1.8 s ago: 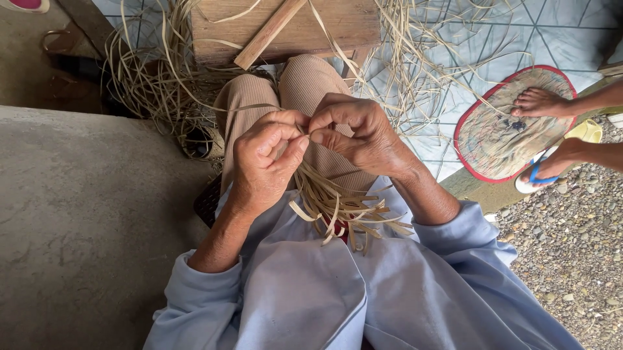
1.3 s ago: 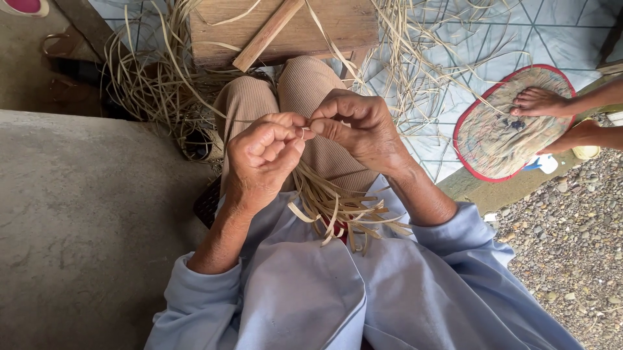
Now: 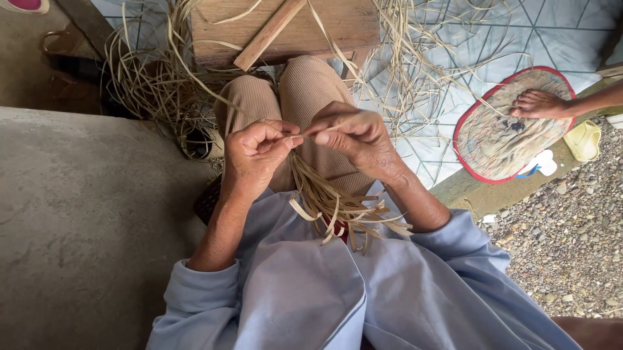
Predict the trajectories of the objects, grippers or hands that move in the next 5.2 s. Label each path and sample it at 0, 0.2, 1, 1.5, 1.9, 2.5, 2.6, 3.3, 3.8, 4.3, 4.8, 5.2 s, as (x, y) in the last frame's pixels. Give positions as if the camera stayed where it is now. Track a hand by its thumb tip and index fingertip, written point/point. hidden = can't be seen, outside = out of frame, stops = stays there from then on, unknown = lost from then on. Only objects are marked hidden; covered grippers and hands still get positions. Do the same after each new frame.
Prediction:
flat bamboo stick: (271, 32) (271, 32) (271, 32) (271, 32) (271, 32) (271, 32) (271, 32) (271, 32) (274, 21) (278, 30) (251, 42) (173, 66)
single dried palm strip: (238, 111) (247, 121) (249, 94) (286, 125) hidden hidden hidden hidden hidden hidden hidden hidden
left hand: (292, 139)/(289, 145) (276, 137)/(272, 141) (260, 98)/(260, 103) (283, 102)/(278, 96) (284, 128)/(284, 127) (289, 120)/(286, 125) (288, 120)/(284, 123) (286, 119)/(284, 119) (252, 41)/(248, 46) (232, 51)/(230, 45) (236, 68)/(239, 56) (187, 90)/(179, 72)
right hand: (314, 138)/(310, 128) (343, 111)/(338, 114) (298, 150)/(295, 149) (300, 156)/(299, 156) (301, 170)/(301, 171) (335, 188)/(318, 187) (333, 190)/(316, 189) (331, 189)/(322, 193) (291, 125)/(283, 121) (288, 118)/(286, 117) (290, 116)/(288, 117) (290, 93)/(281, 89)

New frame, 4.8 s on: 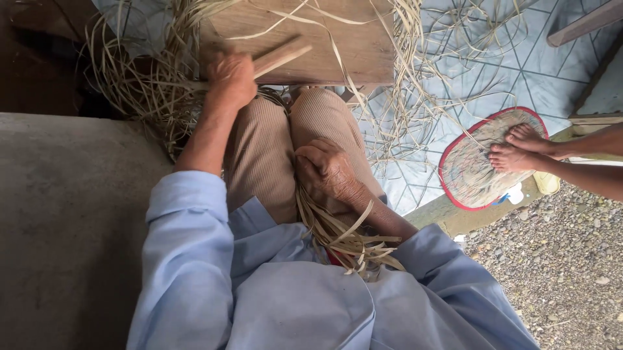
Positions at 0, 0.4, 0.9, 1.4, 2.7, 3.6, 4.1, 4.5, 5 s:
flat bamboo stick: (261, 65) (176, 85) (188, 122) (211, 136) (212, 130) (262, 64) (170, 42) (206, 66) (167, 54)
bunch of long dried palm strips: hidden hidden hidden hidden (299, 14) (329, 63) (260, 37) (253, 86) (236, 94)
left hand: (242, 89)/(246, 77) (187, 109)/(182, 91) (228, 140)/(226, 130) (246, 151)/(244, 140) (244, 146)/(242, 134) (267, 99)/(257, 82) (220, 57)/(208, 55) (260, 85)/(257, 90) (222, 73)/(225, 60)
right hand: (300, 155)/(297, 155) (302, 132)/(293, 127) (292, 62)/(286, 55) (274, 34)/(272, 26) (357, 27)/(358, 17) (414, 64)/(411, 52) (347, 51)/(346, 11) (290, 127)/(271, 138) (316, 154)/(308, 162)

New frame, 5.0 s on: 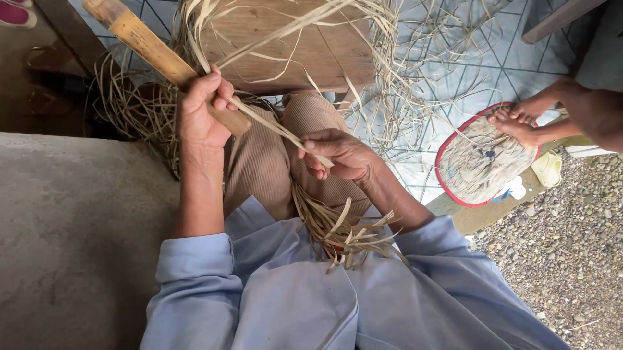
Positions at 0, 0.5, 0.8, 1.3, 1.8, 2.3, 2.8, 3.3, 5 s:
flat bamboo stick: (167, 63) (141, 62) (171, 55) (228, 39) (285, 72) (155, 134) (176, 107) (232, 81) (56, 164)
bunch of long dried palm strips: (229, 95) (223, 99) (237, 72) (287, 43) (304, 85) (264, 105) (260, 101) (284, 105) (178, 76)
left hand: (216, 78)/(218, 67) (191, 67)/(189, 60) (208, 51)/(207, 50) (261, 39)/(267, 40) (306, 102)/(302, 103) (195, 144)/(195, 155) (202, 113)/(203, 107) (267, 106)/(262, 92) (27, 147)/(37, 158)
right hand: (305, 145)/(298, 153) (316, 161)/(316, 165) (406, 111)/(411, 123) (442, 147)/(442, 144) (302, 77)/(297, 82) (332, 57)/(328, 61) (325, 57)/(318, 57) (308, 79)/(297, 75) (436, 45)/(427, 44)

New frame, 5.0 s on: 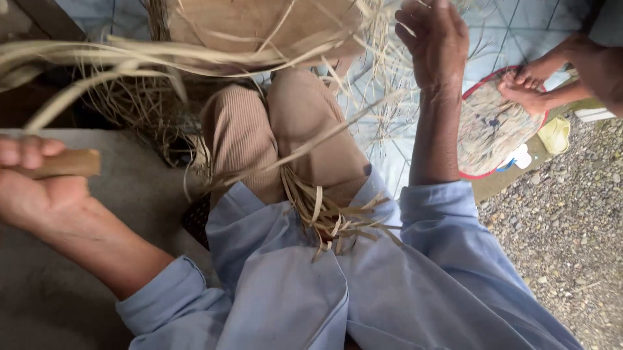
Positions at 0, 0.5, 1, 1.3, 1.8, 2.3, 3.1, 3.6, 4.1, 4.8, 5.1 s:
flat bamboo stick: (24, 163) (78, 146) (128, 130) (157, 121) (155, 120) (53, 143) (272, 77) (272, 58) (191, 45) (262, 87) (296, 76)
bunch of long dried palm strips: (146, 58) (119, 153) (262, 44) (209, 90) (195, 117) (188, 110) (197, 106) (202, 113) (244, 131) (245, 98) (207, 111)
right hand: (427, 6)/(418, 5) (360, 122)/(350, 109) (297, 77)/(288, 68) (264, 126)/(254, 114) (256, 145)/(254, 151) (282, 128)/(279, 129) (270, 133)/(269, 138) (270, 130)/(282, 144) (323, 164)/(329, 174) (278, 138)/(286, 142) (278, 128)/(284, 126)

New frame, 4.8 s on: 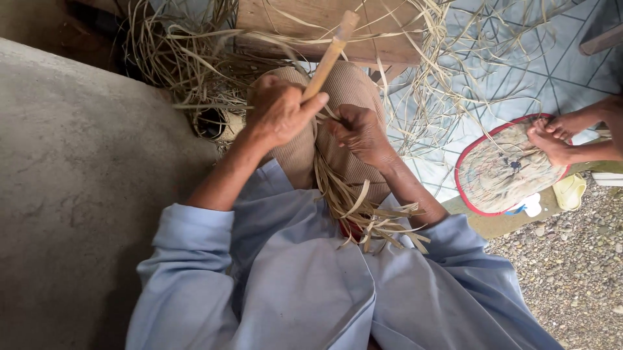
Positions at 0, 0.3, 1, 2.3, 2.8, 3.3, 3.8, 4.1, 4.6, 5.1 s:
flat bamboo stick: (323, 70) (357, 67) (257, 26) (332, 63) (198, 44) (203, 81) (278, 109) (175, 49) (170, 94) (305, 170)
bunch of long dried palm strips: (304, 78) (262, 83) (294, 102) (258, 109) (288, 108) (296, 96) (309, 95) (275, 104) (295, 113) (271, 118)
left hand: (325, 96)/(304, 115) (352, 95)/(331, 103) (270, 39)/(258, 59) (333, 93)/(317, 107) (210, 55)/(201, 78) (249, 88)/(256, 89) (303, 95)/(281, 85) (196, 48)/(202, 63) (225, 86)/(245, 97) (341, 151)/(343, 124)
right hand: (323, 124)/(329, 129) (323, 115)/(328, 114) (347, 146)/(353, 153) (326, 122)/(325, 136) (373, 153)/(372, 161) (350, 130)/(346, 132) (321, 122)/(317, 135) (333, 159)/(337, 171) (338, 151)/(335, 159) (345, 134)/(340, 149)

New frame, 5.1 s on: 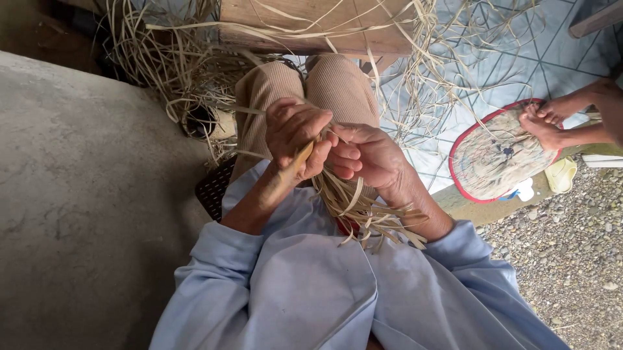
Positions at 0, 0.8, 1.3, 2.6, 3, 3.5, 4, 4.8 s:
flat bamboo stick: (295, 165) (161, 20) (270, 116) (331, 160) (338, 117) (250, 17) (193, 1) (351, 48)
bunch of long dried palm strips: (258, 113) (276, 107) (325, 118) (281, 90) (278, 104) (306, 88) (296, 90) (278, 82)
left hand: (331, 144)/(333, 116) (181, 21)/(189, 36) (310, 113)/(304, 115) (362, 132)/(361, 116) (361, 108)/(351, 101) (274, 24)/(278, 48) outside/(215, 31) (361, 73)/(341, 90)
right hand: (335, 126)/(331, 142) (349, 170)/(352, 181) (352, 144)/(350, 157) (364, 115)/(359, 131) (360, 121)/(357, 138) (338, 138)/(345, 160) (360, 153)/(355, 166) (353, 147)/(360, 164)

